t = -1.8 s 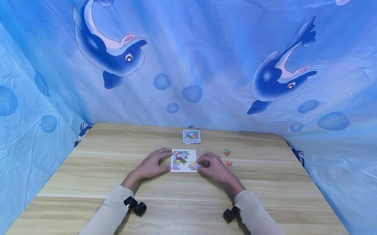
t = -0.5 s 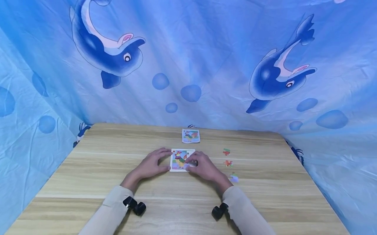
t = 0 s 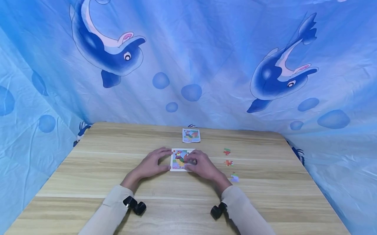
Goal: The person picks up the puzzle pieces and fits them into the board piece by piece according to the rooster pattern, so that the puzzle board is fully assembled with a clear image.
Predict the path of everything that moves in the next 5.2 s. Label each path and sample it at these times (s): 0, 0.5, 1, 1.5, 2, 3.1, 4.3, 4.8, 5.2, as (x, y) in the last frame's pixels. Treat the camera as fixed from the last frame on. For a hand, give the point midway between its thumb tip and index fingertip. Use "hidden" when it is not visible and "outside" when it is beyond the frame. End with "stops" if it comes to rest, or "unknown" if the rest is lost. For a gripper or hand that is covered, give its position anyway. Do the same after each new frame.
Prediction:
green and red puzzle piece: (227, 151) (227, 151) (227, 151) (227, 151) (227, 151) (227, 152) (223, 152) (214, 151) (206, 151)
right hand: (180, 166) (178, 167) (188, 160) (218, 148) (228, 151) (227, 153) (223, 152) (214, 151) (204, 151)

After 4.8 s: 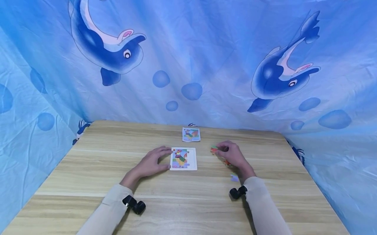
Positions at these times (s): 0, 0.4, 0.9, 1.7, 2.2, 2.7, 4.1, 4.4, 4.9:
green and red puzzle piece: (214, 151) (206, 151) (198, 151) (191, 153) stops
right hand: (214, 151) (204, 151) (195, 151) (190, 153) (189, 153) (189, 153) (225, 160) (228, 164) (228, 165)

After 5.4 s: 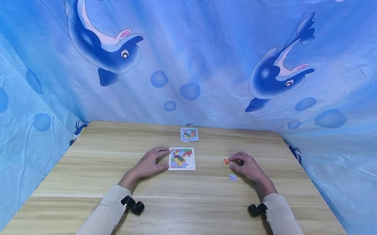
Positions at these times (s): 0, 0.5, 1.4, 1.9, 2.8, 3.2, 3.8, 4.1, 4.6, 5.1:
orange and red puzzle piece: (227, 162) (227, 162) (220, 160) (205, 158) (189, 157) stops
right hand: (227, 165) (227, 165) (220, 163) (204, 159) (188, 159) (187, 160) (185, 159) (183, 159) (183, 160) (194, 159)

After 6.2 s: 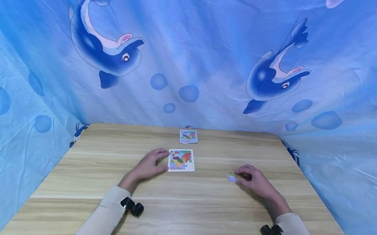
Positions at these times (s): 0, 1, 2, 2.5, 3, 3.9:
lavender and green puzzle piece: (232, 178) (232, 177) (213, 168) (193, 165) (188, 165) (187, 166)
right hand: (233, 179) (232, 181) (213, 170) (193, 167) (188, 168) (184, 167)

